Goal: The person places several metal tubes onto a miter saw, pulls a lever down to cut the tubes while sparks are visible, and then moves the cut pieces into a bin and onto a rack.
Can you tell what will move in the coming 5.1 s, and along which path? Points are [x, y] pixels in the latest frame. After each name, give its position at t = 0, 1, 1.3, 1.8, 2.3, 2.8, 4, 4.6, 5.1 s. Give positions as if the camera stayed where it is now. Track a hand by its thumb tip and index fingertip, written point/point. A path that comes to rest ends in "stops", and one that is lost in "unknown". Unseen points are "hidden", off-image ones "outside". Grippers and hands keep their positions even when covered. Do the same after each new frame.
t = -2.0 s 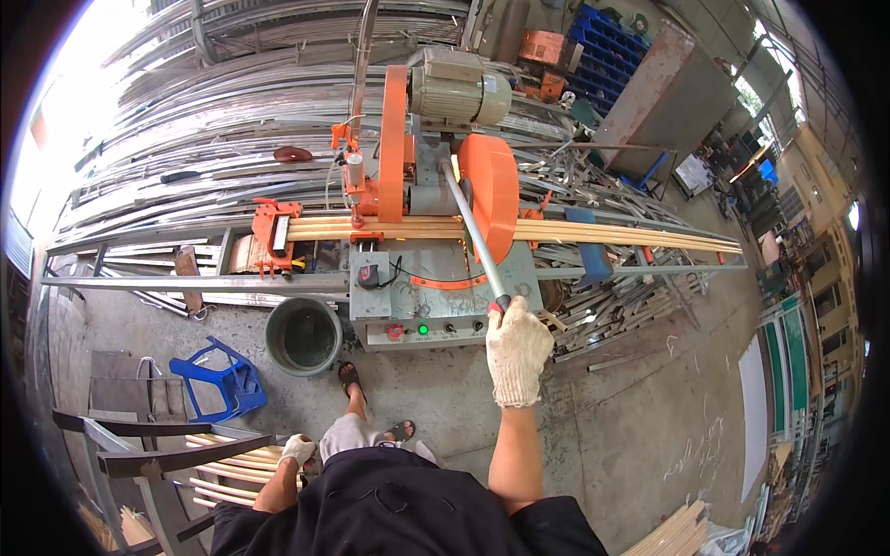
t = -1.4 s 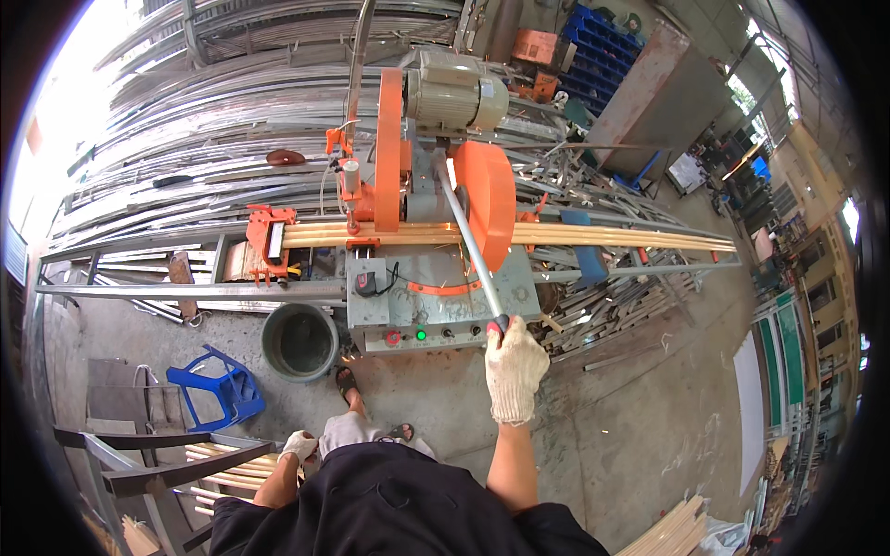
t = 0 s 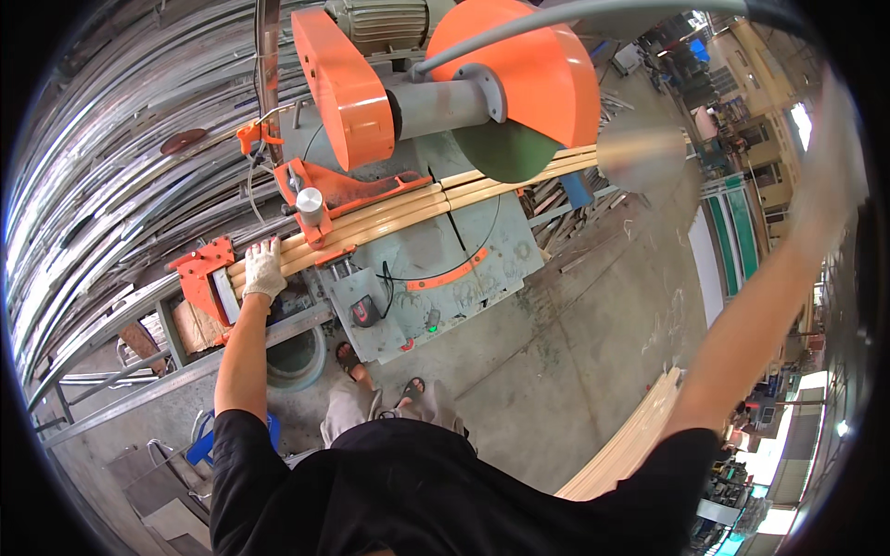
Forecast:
bunch of short beige metal tubes: [355, 229] [341, 235] [326, 270] [328, 479] [297, 421] [294, 445] [327, 531] [330, 529] [337, 541]
left hand: [278, 280]/[273, 238] [278, 278]/[274, 246] [268, 329]/[256, 300] [337, 521]/[320, 521] [319, 442]/[292, 438] [313, 468]/[291, 468] [357, 512]/[359, 525] [363, 515]/[368, 518] [363, 512]/[370, 515]
right hand: [743, 84]/[718, 66] [468, 331]/[478, 333] [483, 370]/[492, 367] [499, 365]/[502, 360] [524, 379]/[527, 374] [522, 364]/[525, 359] [385, 380]/[387, 373] [345, 353]/[336, 343] [365, 355]/[360, 340]

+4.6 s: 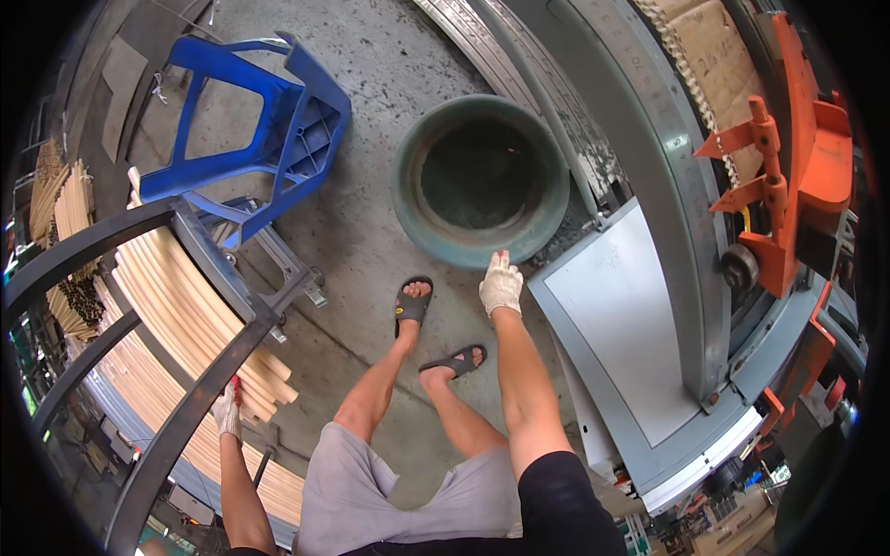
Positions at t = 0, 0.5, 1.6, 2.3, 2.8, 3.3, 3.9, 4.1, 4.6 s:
bundle of long beige metal tubes: [727, 462] [727, 462] [727, 462] [732, 461] [750, 439] [769, 433] [771, 428] [784, 431] [783, 436]
bunch of short beige metal tubes: [181, 331] [169, 348] hidden hidden hidden hidden hidden hidden hidden
left hand: [229, 377]/[228, 383] [232, 371]/[234, 379] [715, 479]/[729, 465] [735, 425]/[747, 414] [766, 360]/[767, 348] [787, 300]/[792, 278] [774, 286]/[799, 270] [776, 257]/[806, 244] [782, 257]/[811, 246]
right hand: [491, 282]/[499, 259] [499, 317]/[516, 298] [476, 533]/[469, 528] [487, 538]/[480, 533] [518, 513]/[513, 506] [518, 501]/[514, 498] [534, 492]/[528, 490] [592, 474]/[581, 475] [606, 465]/[606, 462]

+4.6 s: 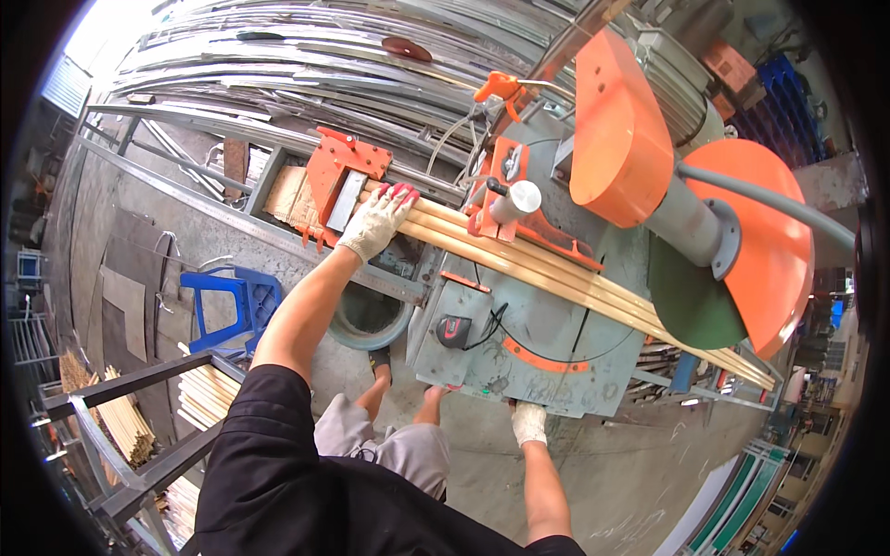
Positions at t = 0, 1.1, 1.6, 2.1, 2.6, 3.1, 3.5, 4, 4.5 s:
orange miter saw head with grey lever: [706, 222] [724, 218] [687, 327] [651, 311] [654, 330] [648, 323] [649, 323] [642, 317] [639, 304]
bundle of long beige metal tubes: [563, 278] [667, 343] stops
left hand: [397, 219]/[417, 192] [281, 437]/[270, 414] [335, 395]/[333, 385] [303, 443]/[301, 436] [310, 448]/[309, 446] [306, 448]/[304, 450] [309, 452]/[307, 457] [320, 446]/[317, 448] [326, 430]/[325, 433]

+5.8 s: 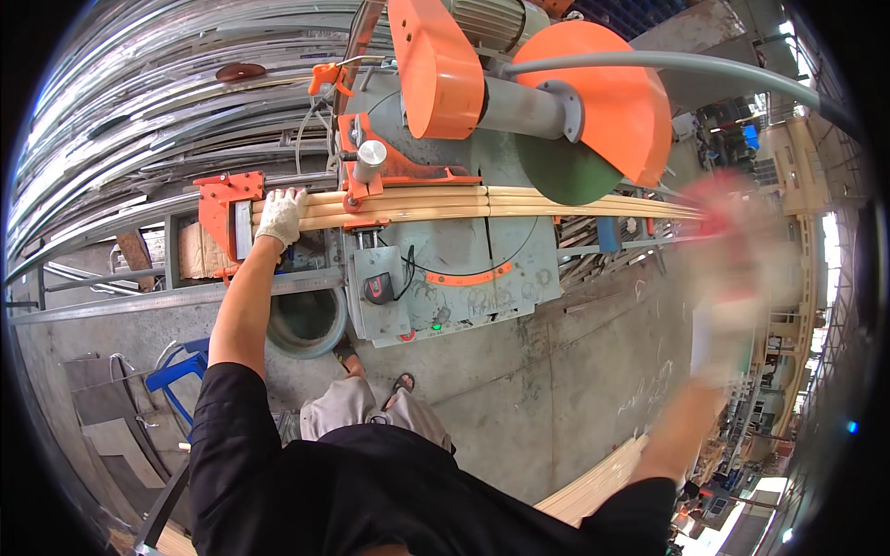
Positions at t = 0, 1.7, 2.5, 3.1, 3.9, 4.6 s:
bunch of short beige metal tubes: [382, 206] [290, 438] [353, 348] [359, 491] [262, 487] [264, 490]
left hand: [292, 224]/[303, 190] [328, 506]/[312, 499] [377, 343]/[378, 346] [409, 515]/[396, 516] [315, 476]/[311, 489] [310, 492]/[310, 502]
right hand: [688, 223]/[674, 207] [497, 378]/[502, 376] [534, 394]/[537, 393] [494, 344]/[498, 344] [407, 387]/[416, 386] [398, 396]/[406, 389]

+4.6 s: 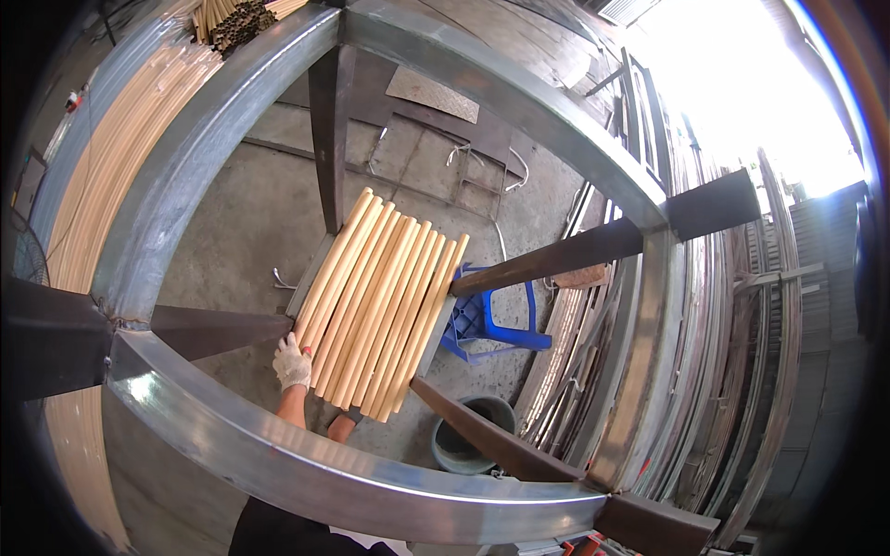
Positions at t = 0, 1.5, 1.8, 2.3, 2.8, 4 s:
left hand: [309, 352]/[293, 335] outside outside outside [577, 526]/[585, 524] [591, 495]/[603, 500]

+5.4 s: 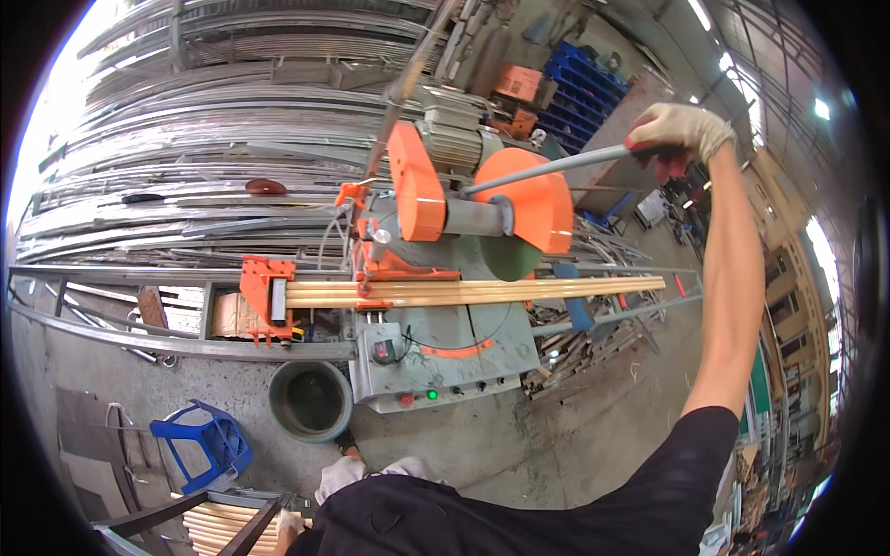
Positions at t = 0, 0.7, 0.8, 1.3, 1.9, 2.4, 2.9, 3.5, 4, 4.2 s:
orange miter saw head with grey lever: [491, 204] [484, 263] [499, 271] [492, 272] [493, 273] [487, 275] [487, 276] [492, 270] [497, 204] [498, 201]
left hand: [298, 515]/[285, 507] [327, 482]/[317, 476] [325, 505]/[317, 503] [332, 511]/[330, 512] [335, 513]/[333, 520] [333, 505]/[332, 511] [332, 505]/[331, 508] [325, 468]/[325, 469] [318, 316]/[321, 295] [322, 303]/[328, 278]
right hand: [633, 149]/[637, 153] [560, 390]/[573, 373] [563, 389]/[574, 375] [559, 389]/[568, 380] [556, 394]/[564, 385] [548, 401]/[559, 388] [543, 409]/[555, 393] [554, 401]/[566, 388] [642, 106]/[660, 107] [647, 99]/[659, 101]

